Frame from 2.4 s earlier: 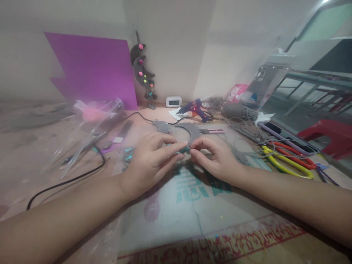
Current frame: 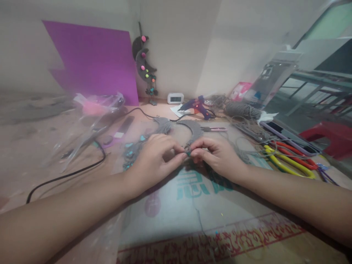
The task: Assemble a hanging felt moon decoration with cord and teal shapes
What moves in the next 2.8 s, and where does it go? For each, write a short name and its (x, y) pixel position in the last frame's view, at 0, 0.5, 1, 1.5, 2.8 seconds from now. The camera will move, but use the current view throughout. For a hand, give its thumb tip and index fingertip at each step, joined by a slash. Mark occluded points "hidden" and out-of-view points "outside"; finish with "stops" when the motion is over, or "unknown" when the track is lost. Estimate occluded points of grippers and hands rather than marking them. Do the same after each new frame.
small teal felt shape with grey cord loop: (188, 152) (183, 148) (182, 148) (186, 150) (191, 139)
left hand: (185, 154)/(181, 156) (179, 147)/(178, 148) (177, 149)/(176, 147) (183, 151)/(187, 141) (177, 143)/(180, 141)
right hand: (190, 152)/(190, 155) (194, 137)/(195, 144) (200, 136)/(202, 138) (191, 148)/(188, 150) (194, 135)/(197, 140)

